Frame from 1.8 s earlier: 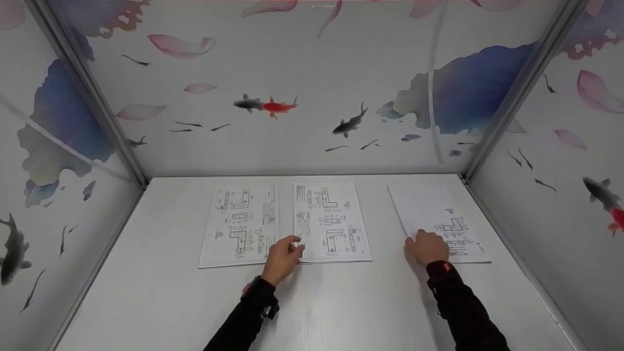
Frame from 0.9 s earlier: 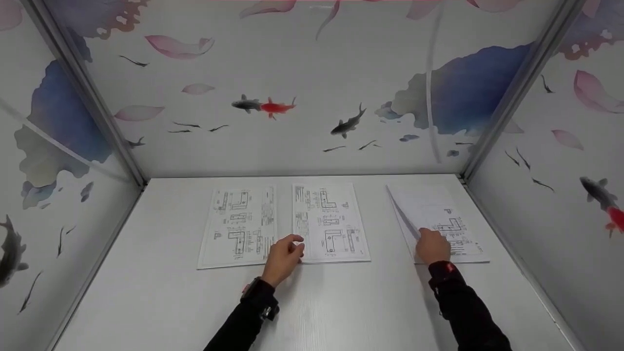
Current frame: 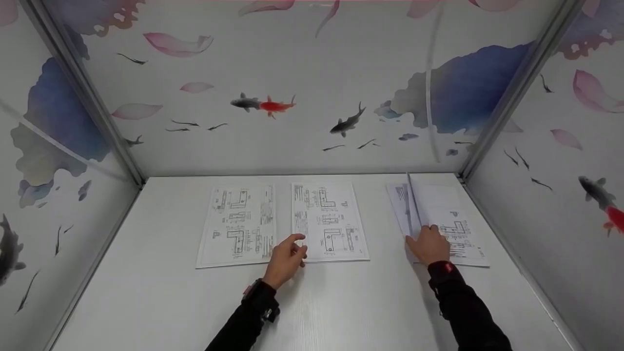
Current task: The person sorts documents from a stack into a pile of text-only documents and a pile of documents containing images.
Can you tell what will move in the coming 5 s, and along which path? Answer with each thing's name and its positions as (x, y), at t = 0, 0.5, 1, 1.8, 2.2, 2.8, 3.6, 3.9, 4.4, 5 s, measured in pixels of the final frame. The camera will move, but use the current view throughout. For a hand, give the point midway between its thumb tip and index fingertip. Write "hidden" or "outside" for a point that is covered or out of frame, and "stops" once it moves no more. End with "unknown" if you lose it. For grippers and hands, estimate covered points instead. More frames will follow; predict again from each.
half-blank paper with one technical drawing: (442, 220) (444, 221) (406, 196) (341, 190) (312, 198) (306, 200) (308, 201) (309, 207) (307, 215) (307, 203)
left hand: (311, 243) (313, 246) (317, 246) (323, 218) (318, 209) (312, 211) (300, 211) (293, 211) (289, 212) (289, 218)
right hand: (420, 238) (425, 238) (409, 221) (354, 221) (332, 235) (319, 244) (349, 217) (354, 216) (346, 218) (347, 212)

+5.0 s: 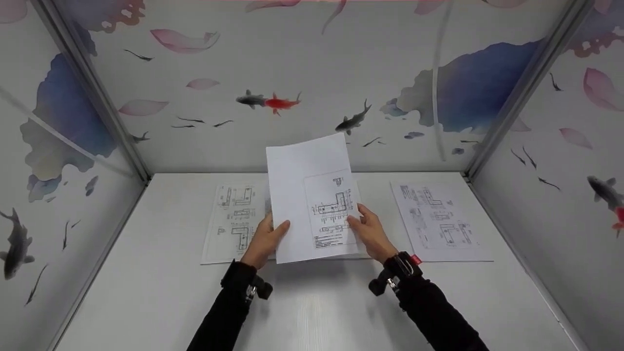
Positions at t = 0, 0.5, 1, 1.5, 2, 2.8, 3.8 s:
half-blank paper with one technical drawing: (312, 201) (307, 197) (274, 196) (249, 205) (243, 216) (245, 220) (245, 221)
left hand: (293, 215) (281, 223) (251, 222) (226, 232) (216, 240) (215, 241) (223, 255)
right hand: (351, 210) (342, 209) (320, 221) (294, 235) (282, 248) (282, 249) (288, 251)

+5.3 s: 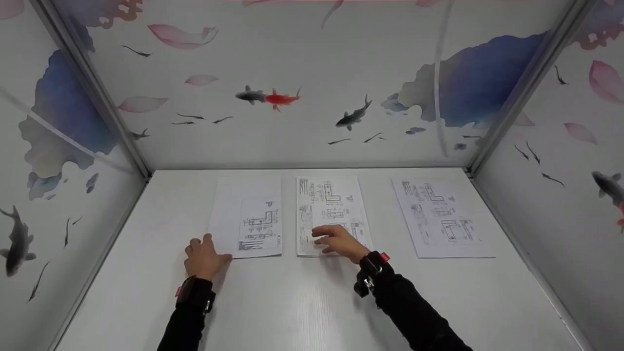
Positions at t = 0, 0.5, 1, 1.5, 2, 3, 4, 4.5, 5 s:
left hand: (224, 247) (245, 240) (271, 245) (283, 248) (284, 247) (288, 251) stops
right hand: (319, 237) (344, 230) (385, 230) (419, 234) (423, 233) (416, 226) (420, 235) stops

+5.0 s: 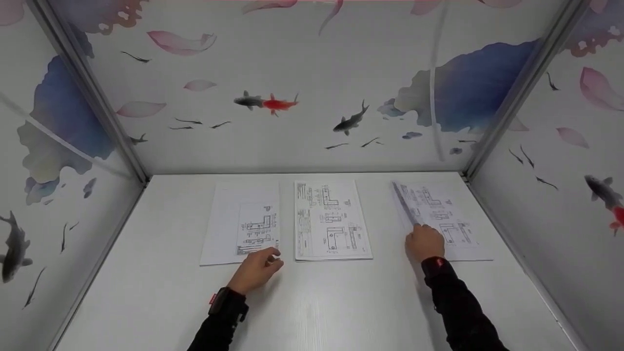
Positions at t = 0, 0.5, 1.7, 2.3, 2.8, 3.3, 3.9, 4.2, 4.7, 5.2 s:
paper with several technical drawings: (440, 217) (439, 216) (352, 194) (319, 206) (303, 201) (310, 206) (316, 206) (327, 201) (332, 213) (331, 219)
left hand: (288, 260) (290, 259) (317, 243) (316, 216) (311, 221) (298, 214) (299, 217) (308, 234) (304, 244) (303, 247)
right hand: (418, 235) (426, 227) (359, 215) (325, 233) (316, 244) (343, 216) (358, 219) (365, 216) (368, 220) (368, 223)

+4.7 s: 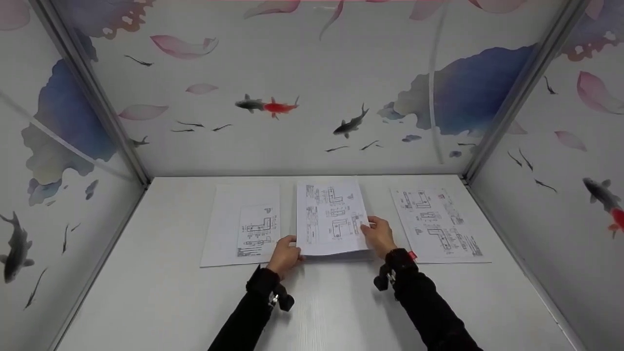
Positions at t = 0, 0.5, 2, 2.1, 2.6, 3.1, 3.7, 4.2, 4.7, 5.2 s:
technical drawing paper with red stamp: (438, 222) (438, 222) (438, 222) (438, 222) (438, 222) (439, 222) (440, 221) (443, 218) (424, 200) (380, 195)
left hand: (304, 246) (303, 249) (302, 254) (303, 254) (304, 237) (305, 235) (309, 237) (313, 240) (317, 240) (324, 228)
right hand: (367, 222) (368, 225) (372, 233) (372, 233) (401, 232) (417, 245) (424, 242) (436, 231) (431, 218) (396, 211)

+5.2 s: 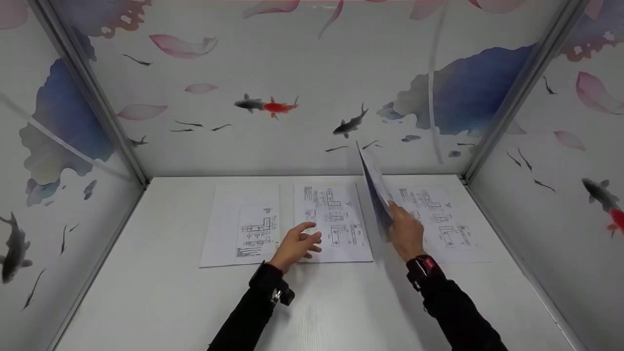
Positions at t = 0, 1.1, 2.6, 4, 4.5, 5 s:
technical drawing paper with red stamp: (380, 195) (308, 200) (307, 207) (308, 220) (311, 203) (276, 203)
left hand: (324, 228) (321, 211) (292, 198) (282, 208) (284, 221) (247, 226)
right hand: (396, 211) (328, 227) (342, 216) (339, 215) (342, 210) (319, 224)

